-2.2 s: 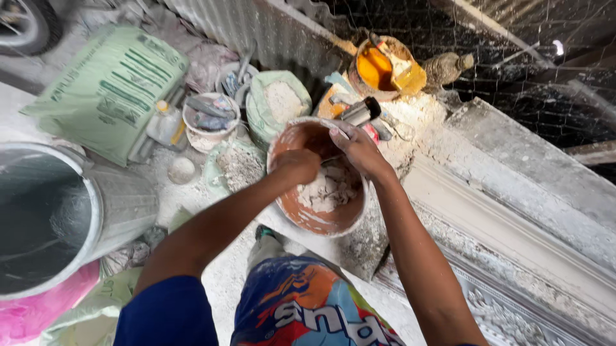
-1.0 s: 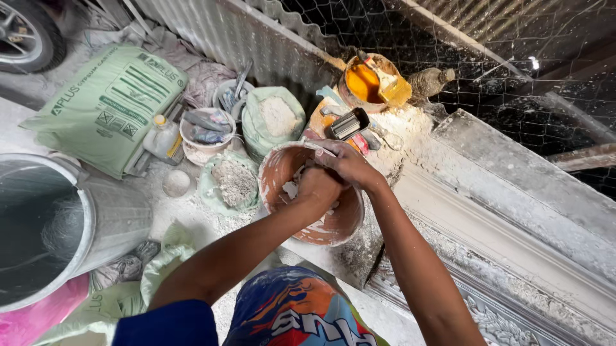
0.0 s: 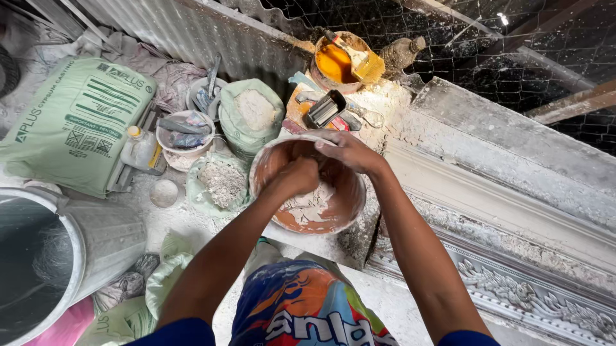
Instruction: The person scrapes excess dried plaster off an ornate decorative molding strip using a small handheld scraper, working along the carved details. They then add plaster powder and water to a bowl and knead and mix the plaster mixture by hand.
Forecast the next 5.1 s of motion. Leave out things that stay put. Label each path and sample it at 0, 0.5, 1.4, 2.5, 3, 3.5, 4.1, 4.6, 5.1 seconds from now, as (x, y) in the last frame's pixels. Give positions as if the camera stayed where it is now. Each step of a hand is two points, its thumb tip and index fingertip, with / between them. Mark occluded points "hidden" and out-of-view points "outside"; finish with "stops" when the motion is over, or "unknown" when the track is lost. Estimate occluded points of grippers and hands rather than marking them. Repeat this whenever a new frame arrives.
terracotta-colored plastic bowl: (308, 185) (319, 180) (305, 187) (296, 176) (373, 221) (325, 208) (203, 176) (186, 162) (228, 130)
small handheld scraper: hidden hidden hidden (282, 189) (297, 155) (345, 146) stops
left hand: (315, 180)/(313, 182) (330, 164)/(333, 166) (327, 207)/(323, 205) (287, 210)/(291, 198) (293, 168)/(295, 150) (285, 208)/(296, 199) (140, 206)/(162, 199) (221, 155)/(184, 122) (192, 155)/(158, 130)
right hand: (318, 146)/(308, 136) (346, 149)/(337, 138) (330, 156)/(322, 144) (313, 145)/(310, 131) (410, 252)/(416, 239) (393, 211)/(385, 205) (255, 149)/(240, 152) (237, 151)/(220, 143) (277, 135)/(268, 120)

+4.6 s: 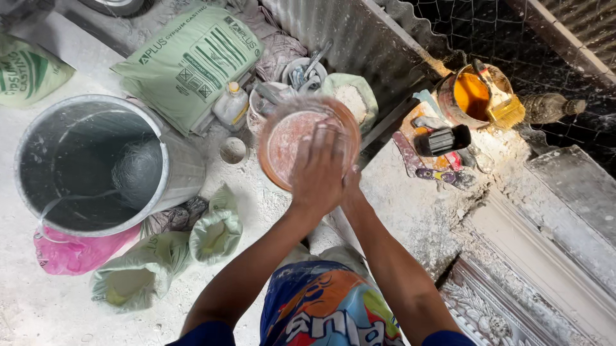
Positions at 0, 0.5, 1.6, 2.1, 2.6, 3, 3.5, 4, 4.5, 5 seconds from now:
terracotta-colored plastic bowl: (308, 144) (357, 128) (408, 215) (387, 225) (383, 225) (389, 216) (384, 214) (381, 217) (392, 215) (386, 203)
wide paintbrush with yellow bristles: (500, 99) (500, 99) (498, 105) (477, 87) (484, 92) (460, 101) (399, 172) (358, 220) (364, 219) (370, 217)
left hand: (359, 156)/(339, 113) (323, 142)/(305, 109) (488, 96)/(475, 80) (472, 92)/(471, 83) (488, 87)/(486, 84) (443, 100)/(453, 84) (397, 239)/(401, 232) (366, 235)/(363, 229) (382, 224)/(387, 219) (370, 219)/(374, 211)
right hand: (348, 148)/(333, 134) (394, 148)/(389, 130) (454, 238)/(448, 228) (440, 241)/(431, 228) (441, 236)/(430, 230) (421, 259)/(406, 265) (383, 276)/(419, 250) (380, 275)/(416, 256) (404, 274)/(443, 246) (384, 261)/(424, 243)

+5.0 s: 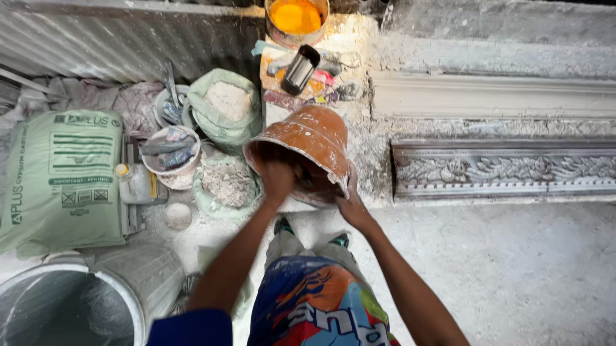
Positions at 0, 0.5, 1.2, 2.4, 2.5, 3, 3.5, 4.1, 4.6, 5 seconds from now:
terracotta-colored plastic bowl: (300, 155) (311, 154) (315, 155) (323, 154) (320, 154) (340, 154) (333, 158) (331, 152) (338, 152) (329, 156)
wide paintbrush with yellow bristles: (300, 175) (314, 188) (313, 171) hidden hidden hidden hidden (337, 179) (358, 165) (354, 159)
left hand: (303, 176)/(300, 168) (317, 179)/(315, 171) (315, 169)/(311, 166) (305, 169)/(306, 170) (306, 174)/(310, 173) (329, 155)/(326, 156) (320, 174)/(316, 176) (351, 190)/(346, 183) (342, 153)/(338, 155) (339, 143)/(339, 141)
right hand: (337, 197)/(351, 158) (339, 197)/(343, 164) (350, 194)/(366, 161) (350, 192)/(361, 169) (345, 195)/(353, 174) (363, 186)/(380, 150) (352, 199)/(368, 181) (353, 184)/(354, 177) (371, 126)/(370, 112) (343, 123)/(338, 108)

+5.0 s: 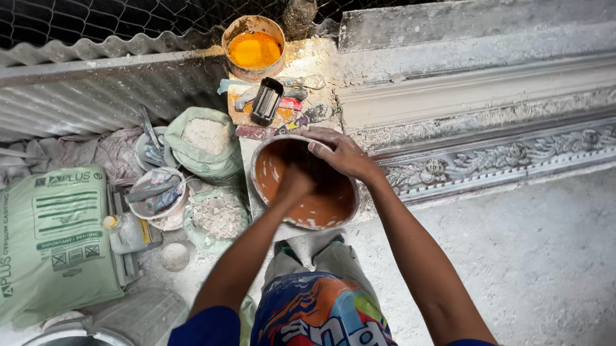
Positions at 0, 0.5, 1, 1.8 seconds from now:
terracotta-colored plastic bowl: (304, 182) (311, 173) (333, 169) (326, 146)
wide paintbrush with yellow bristles: (329, 180) (323, 173) (287, 77) (235, 32)
left hand: (315, 164)/(314, 162) (316, 169)/(326, 171) (289, 87)/(286, 83) (180, 168)/(184, 157)
right hand: (311, 149)/(305, 134) (317, 130)/(308, 123) (378, 125)/(367, 129) (308, 196)/(296, 187)

